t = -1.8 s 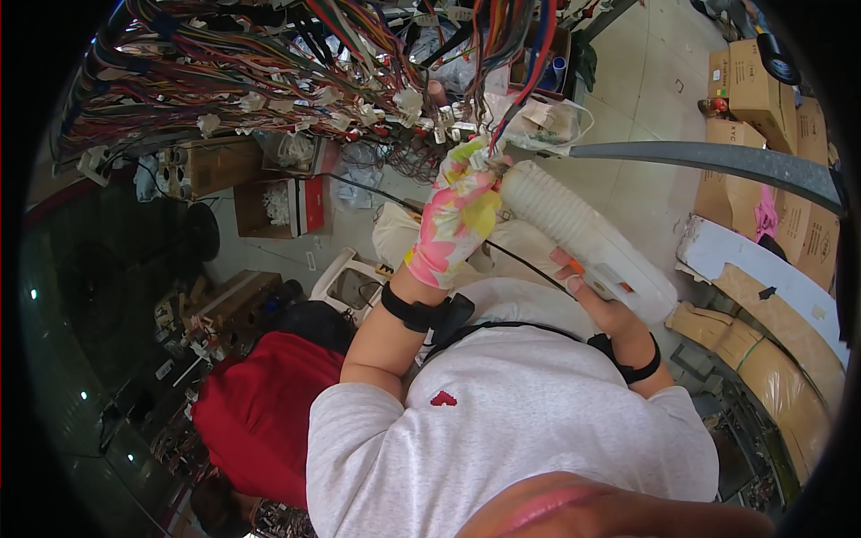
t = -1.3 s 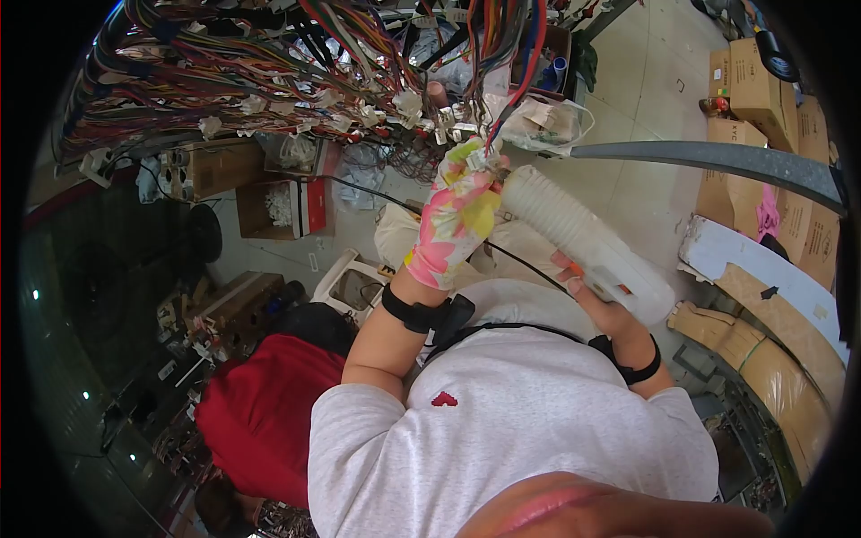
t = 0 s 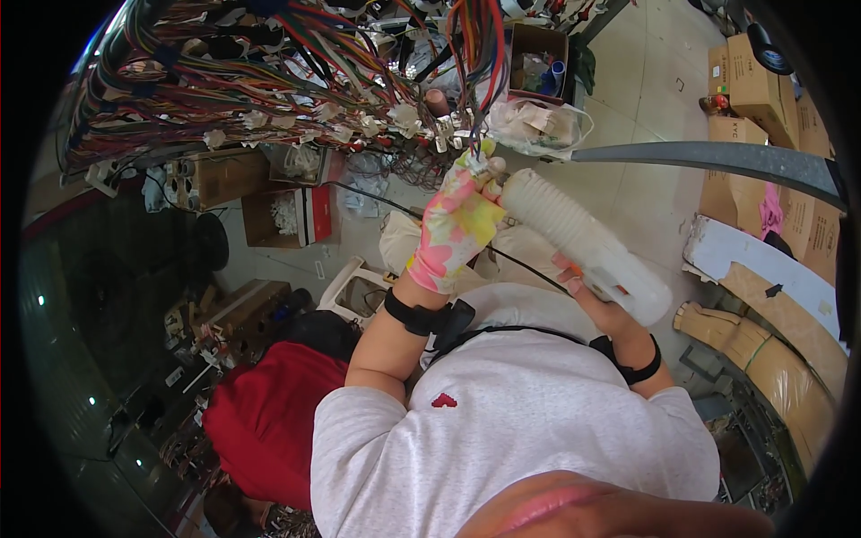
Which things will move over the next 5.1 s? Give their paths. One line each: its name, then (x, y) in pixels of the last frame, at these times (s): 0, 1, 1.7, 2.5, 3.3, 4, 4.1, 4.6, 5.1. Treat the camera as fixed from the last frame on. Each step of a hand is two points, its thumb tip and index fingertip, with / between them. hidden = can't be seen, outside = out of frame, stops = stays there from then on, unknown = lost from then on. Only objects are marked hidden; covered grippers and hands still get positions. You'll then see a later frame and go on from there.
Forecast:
white hot glue gun: (587, 247) (515, 225) (474, 211) (514, 232) (508, 227) (506, 223) (506, 221) (511, 222) (514, 223)
wire harness with white connectors: hidden hidden (425, 129) (429, 202) (422, 207) stops
left hand: (468, 178)/(484, 148) (370, 178)/(391, 161) (418, 141)/(426, 133) (411, 215)/(422, 192) (414, 216)/(414, 192) (419, 212)/(416, 191) (421, 212)/(418, 191) (417, 211)/(415, 187) (414, 210)/(413, 184)
right hand: (575, 280)/(571, 248) (512, 275)/(501, 229) (471, 265)/(465, 229) (521, 276)/(512, 241) (517, 264)/(504, 244) (513, 256)/(502, 236) (512, 256)/(502, 238) (515, 257)/(508, 248) (517, 256)/(515, 254)

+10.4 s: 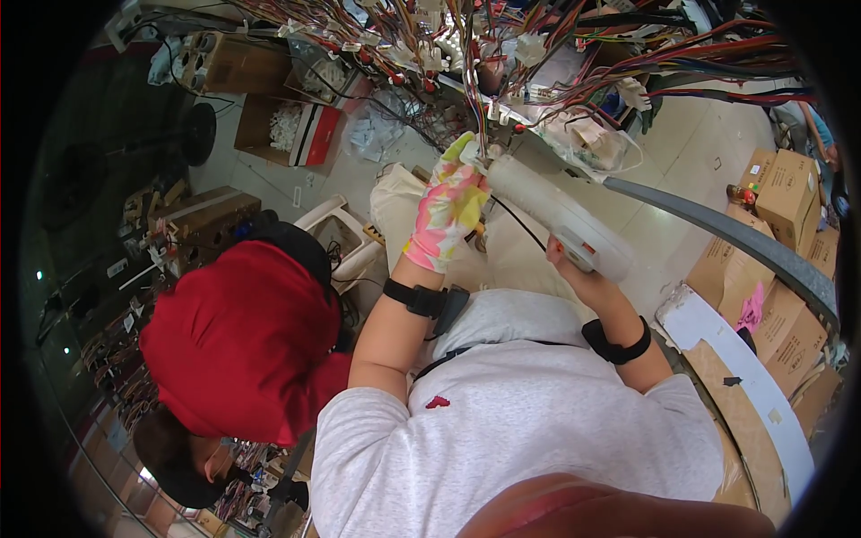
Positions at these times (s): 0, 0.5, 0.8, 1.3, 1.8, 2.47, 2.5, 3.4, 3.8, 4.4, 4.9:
left hand: (470, 167)/(469, 136) (475, 169)/(473, 136) (474, 170)/(472, 138) (465, 159)/(480, 140) (467, 153)/(488, 146) (462, 152)/(483, 143) (463, 153)/(483, 143) (462, 154)/(486, 146) (462, 157)/(490, 156) (462, 154)/(494, 155) (463, 151)/(487, 148)

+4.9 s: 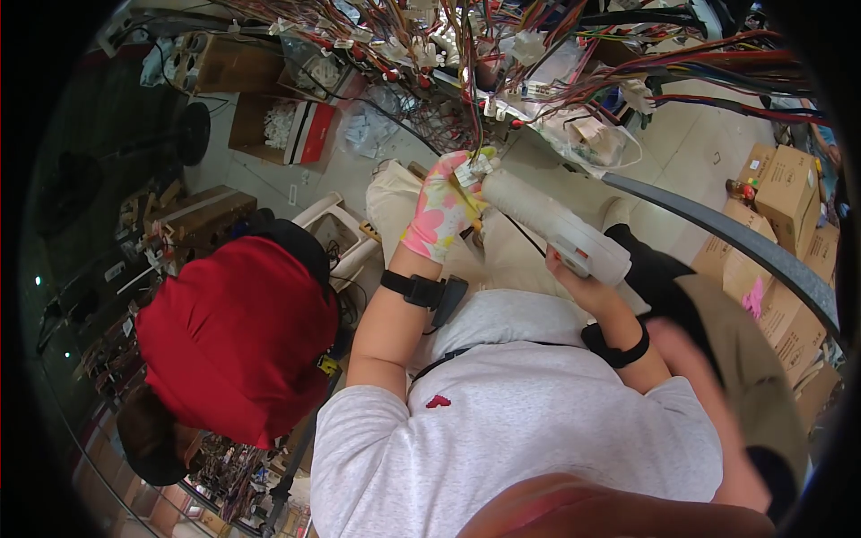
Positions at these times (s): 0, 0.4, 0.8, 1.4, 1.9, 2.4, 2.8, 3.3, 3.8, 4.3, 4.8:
white hot glue gun: (556, 226) (554, 227) (568, 223) (568, 217) (581, 218) (588, 226) (589, 228) (579, 235) (570, 242) (563, 238) (564, 234)
wire harness with white connectors: (472, 169) (473, 169) (472, 151) hidden hidden hidden hidden hidden hidden hidden hidden
wire harness with white connectors: hidden hidden hidden hidden hidden (506, 97) (514, 101) (503, 154) (512, 168) (507, 161) (506, 157)
left hand: (458, 152)/(483, 148) (456, 150)/(478, 147) (454, 142)/(476, 136) (440, 103)/(449, 99) (491, 96)/(502, 94) (492, 98)/(504, 97) (496, 92)/(508, 93) (491, 145)/(496, 144) (498, 166)/(507, 153) (498, 162)/(511, 144) (494, 159)/(506, 141)
right hand: (552, 264)/(552, 245) (552, 265)/(549, 251) (562, 264)/(561, 252) (554, 263)/(558, 224) (555, 260)/(571, 218) (560, 265)/(579, 228) (562, 269)/(580, 233) (559, 280)/(572, 245) (554, 288)/(560, 256) (547, 277)/(553, 255) (545, 273)/(550, 255)

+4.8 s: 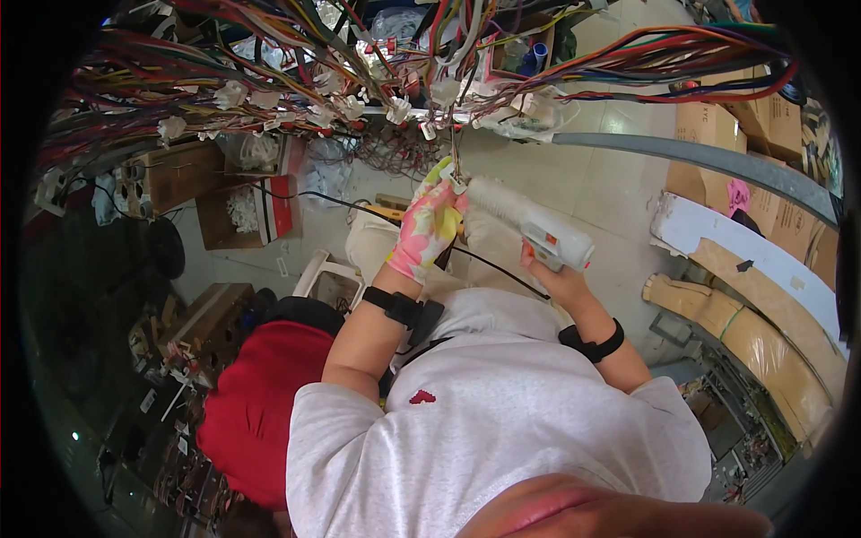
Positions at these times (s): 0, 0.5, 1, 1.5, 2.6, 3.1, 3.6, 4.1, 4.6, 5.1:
white hot glue gun: (531, 223) (533, 219) (533, 218) (533, 219) (529, 213) (531, 218) (528, 217) (532, 217) (487, 201) (289, 199)
wire harness with white connectors: (455, 178) (456, 174) (455, 173) (454, 171) (451, 167) (451, 167) (450, 167) (445, 141) hidden hidden
left hand: (445, 184)/(449, 161) (447, 181)/(450, 162) (446, 179)/(451, 158) (446, 176)/(449, 155) (447, 177)/(448, 158) (443, 175)/(444, 153) (443, 176)/(444, 154) (432, 145)/(440, 131) (430, 221)/(437, 198) (344, 239)/(340, 227)
right hand: (528, 263)/(526, 247) (528, 259)/(527, 243) (527, 257)/(527, 241) (526, 258)/(527, 239) (521, 254)/(526, 234) (523, 257)/(527, 238) (523, 257)/(526, 240) (523, 258)/(525, 236) (484, 251)/(486, 204) (442, 227)/(454, 199)

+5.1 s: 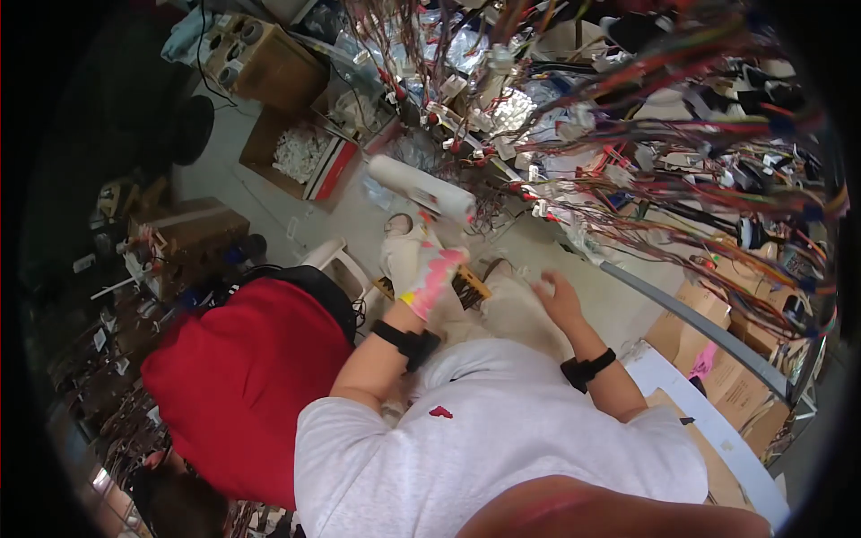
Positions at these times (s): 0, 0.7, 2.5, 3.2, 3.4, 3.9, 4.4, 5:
white hot glue gun: (422, 191) (359, 172) (422, 157) (446, 170) (465, 183) (481, 195) (484, 197) (510, 211)
long white glue stick: hidden hidden hidden (549, 242) (555, 244) (545, 242) (561, 265) (573, 276)
left hand: (455, 262)/(453, 248) (403, 211)/(401, 200) (450, 199)/(447, 183) (468, 216)/(465, 200) (480, 230)/(477, 215) (490, 245)/(490, 233) (492, 248)/(489, 235) (501, 262)/(496, 252)
right hand: (527, 296)/(541, 279) (427, 334)/(439, 329) (494, 143)/(499, 138) (586, 291)/(580, 284) (587, 298)/(580, 293) (581, 289)/(575, 284) (597, 317)/(588, 310) (602, 327)/(595, 320)

